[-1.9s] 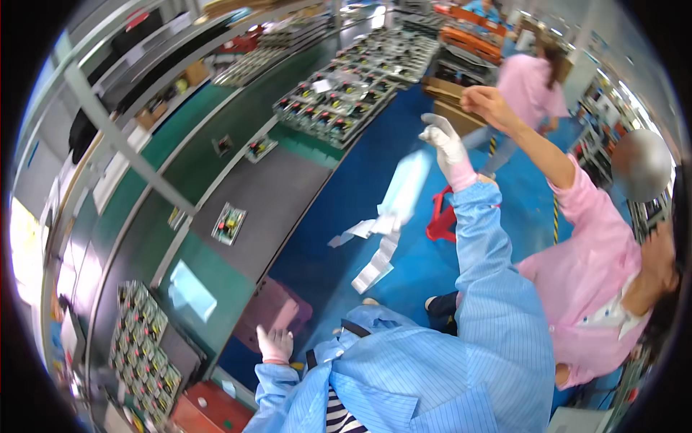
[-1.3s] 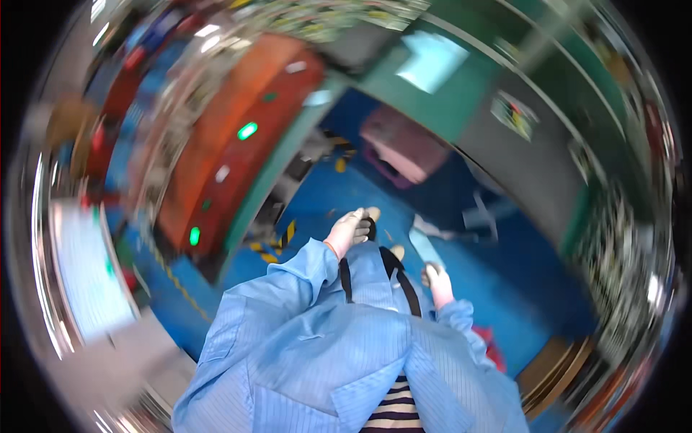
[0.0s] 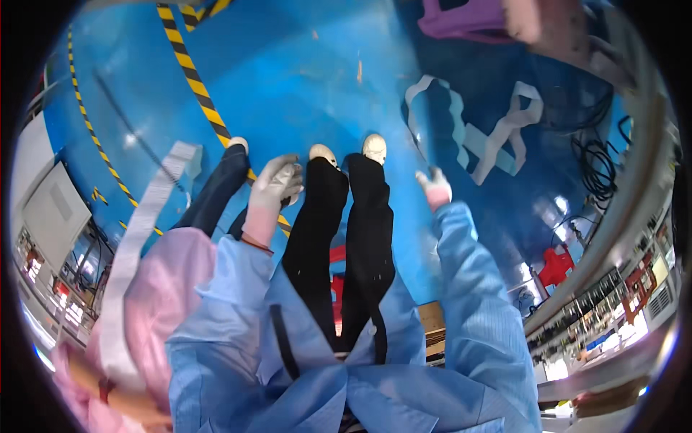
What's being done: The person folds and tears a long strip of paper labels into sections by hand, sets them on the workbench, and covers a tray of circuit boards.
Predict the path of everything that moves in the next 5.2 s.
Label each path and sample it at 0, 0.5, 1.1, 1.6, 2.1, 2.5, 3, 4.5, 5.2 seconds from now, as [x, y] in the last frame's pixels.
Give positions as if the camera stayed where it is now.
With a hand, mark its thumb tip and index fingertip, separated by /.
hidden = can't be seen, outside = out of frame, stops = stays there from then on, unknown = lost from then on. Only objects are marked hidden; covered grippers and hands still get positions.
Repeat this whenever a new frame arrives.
long white label strip with blue backing: [487, 143] [434, 109] outside outside hidden hidden hidden hidden hidden
left hand: [288, 164]/[295, 159] [326, 147]/[323, 137] outside/[262, 423] unknown
right hand: [415, 173]/[431, 166] [406, 104]/[401, 107] unknown

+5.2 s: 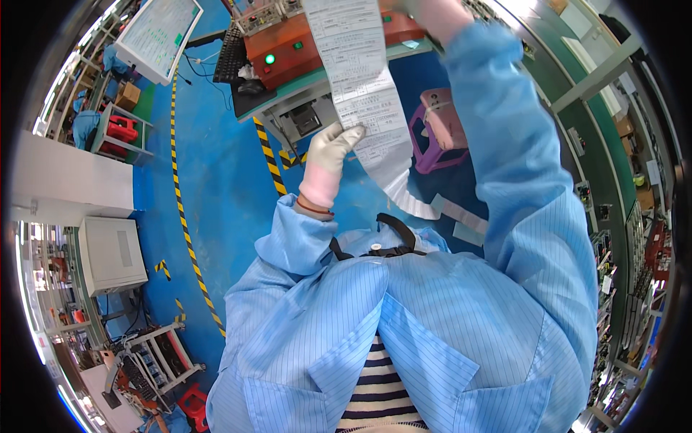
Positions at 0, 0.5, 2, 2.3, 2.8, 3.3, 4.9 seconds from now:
long white label strip with blue backing: [370, 114] [390, 126] [465, 232] [464, 193] [482, 156] [492, 156] [503, 158]
left hand: [363, 128]/[368, 124] [364, 115]/[369, 121] [432, 172]/[417, 181] [419, 96]/[421, 101] [471, 103]/[482, 106] [501, 100]/[505, 74] [500, 141]/[500, 141]
right hand: outside [410, 111]/[400, 110] [470, 193]/[468, 186] [511, 163]/[509, 156] [531, 128]/[524, 121] [552, 113]/[547, 103] unknown

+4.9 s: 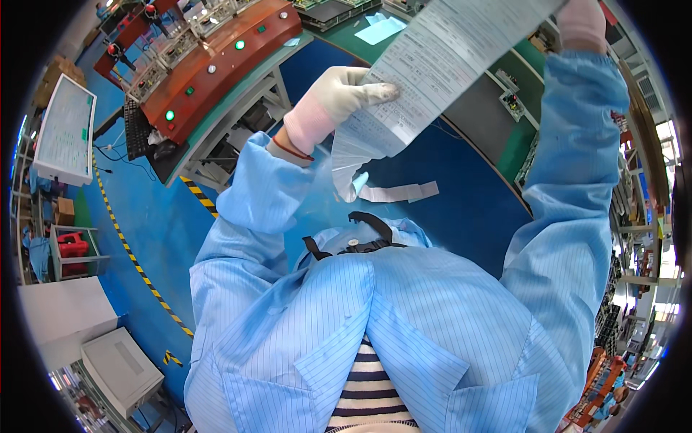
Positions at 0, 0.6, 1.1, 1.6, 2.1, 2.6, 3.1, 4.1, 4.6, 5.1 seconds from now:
long white label strip with blue backing: [405, 103] [424, 231] [445, 252] [446, 245] [425, 219] [409, 196] [421, 175] [396, 148] [375, 154] [364, 194]
pair of white label strip sections: hidden hidden hidden hidden hidden [484, 241] [461, 192] [433, 174] [424, 212] [420, 242]
left hand: [394, 89]/[397, 89] [427, 223]/[421, 211] [455, 242]/[451, 232] [466, 236]/[454, 232] [461, 219]/[440, 219] [448, 206]/[452, 208] [458, 166]/[452, 175] [429, 138]/[427, 146] [408, 148]/[396, 154] [381, 157]/[371, 156]

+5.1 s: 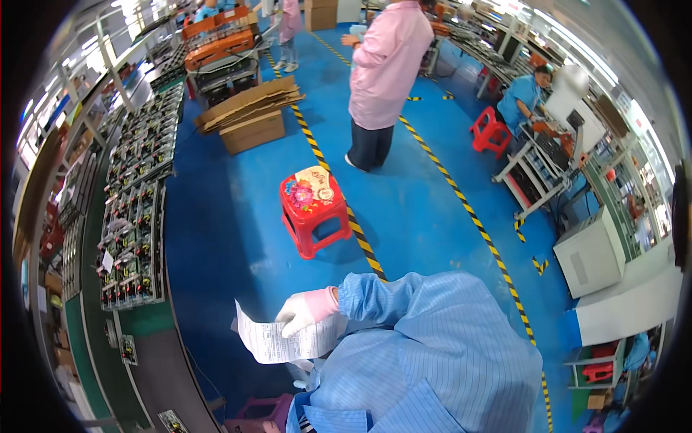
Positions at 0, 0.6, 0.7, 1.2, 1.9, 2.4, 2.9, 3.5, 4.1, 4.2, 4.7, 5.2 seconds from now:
long white label strip with blue backing: [303, 373] [291, 383] [293, 393] [297, 373] [284, 361] [300, 396] [319, 430] [313, 419] [309, 409] [306, 412] [309, 419] outside
pair of white label strip sections: [283, 341] [271, 346] [260, 350] [252, 342] [336, 181] [252, 369] outside [134, 394] [96, 412] [107, 417] [138, 418] outside
left hand: [273, 395]/[281, 399] [272, 411]/[279, 415] [278, 420]/[286, 424] [278, 420]/[286, 423] [272, 422]/[278, 425] [270, 409]/[276, 412] [282, 426]/[289, 426] [243, 423]/[253, 425] [316, 428]/[327, 430] [318, 430]/[328, 431] outside outside
right hand: [286, 338]/[281, 332] [270, 343]/[267, 338] [266, 346]/[261, 341] [262, 331]/[259, 325] [370, 129]/[365, 124] [253, 361]/[250, 349] [206, 417]/[209, 414] [142, 391]/[154, 389] [102, 401]/[97, 396] [109, 408]/[103, 402] [132, 407]/[134, 404] outside

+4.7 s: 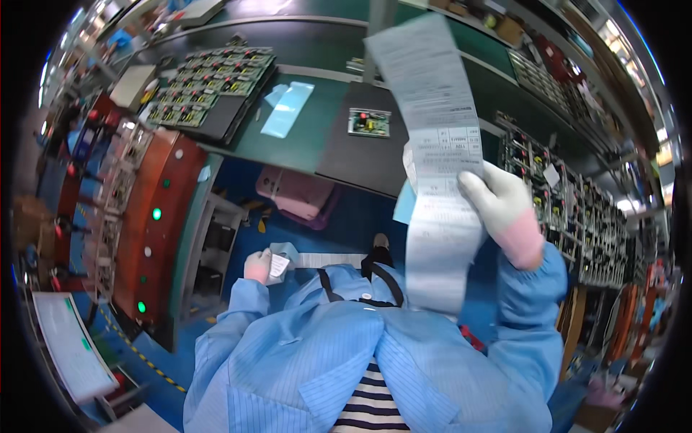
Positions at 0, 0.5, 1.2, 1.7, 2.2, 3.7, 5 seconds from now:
long white label strip with blue backing: [297, 260] [275, 266] [222, 253] [203, 246] [156, 246] [200, 244] [209, 232]
pair of white label strip sections: [443, 162] [320, 117] [317, 134] stops
left hand: [267, 250]/[268, 258] [211, 266]/[223, 271] [136, 243]/[140, 241] [178, 263]/[161, 254] [186, 239]/[182, 231] [181, 263]/[186, 247] [219, 258]/[224, 247]
right hand: [463, 176]/[457, 168] [330, 76]/[326, 65] [242, 246]/[211, 222] [189, 227]/[181, 230] unknown

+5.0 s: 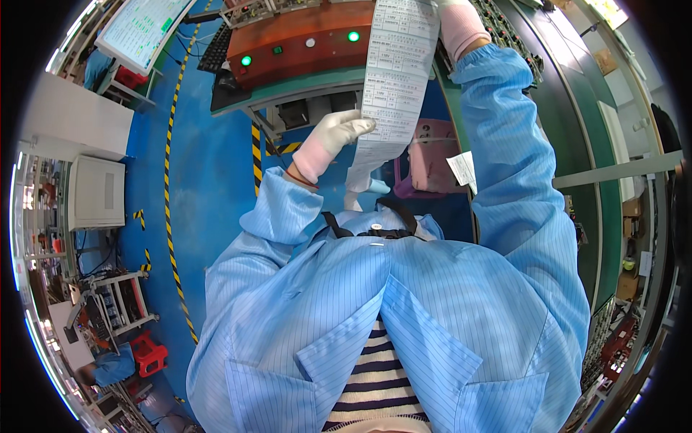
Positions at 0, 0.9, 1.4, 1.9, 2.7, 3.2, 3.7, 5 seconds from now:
long white label strip with blue backing: [391, 103] [358, 137] [381, 195] [422, 207] [462, 190] [476, 204] [482, 220] [473, 57]
white label strip section: hidden hidden hidden [383, 182] [489, 123] [533, 139] [508, 129] [508, 129]
left hand: [369, 123]/[376, 122] [338, 132]/[346, 126] [376, 165]/[370, 163] [404, 157]/[394, 166] [441, 66]/[436, 63] [373, 117]/[365, 122] [393, 151]/[388, 148] [426, 117]/[448, 92]
right hand: outside [372, 135]/[364, 128] [379, 169]/[375, 165] [412, 180]/[411, 175] [472, 143]/[463, 149] [533, 141]/[525, 149] [550, 160]/[538, 160] unknown

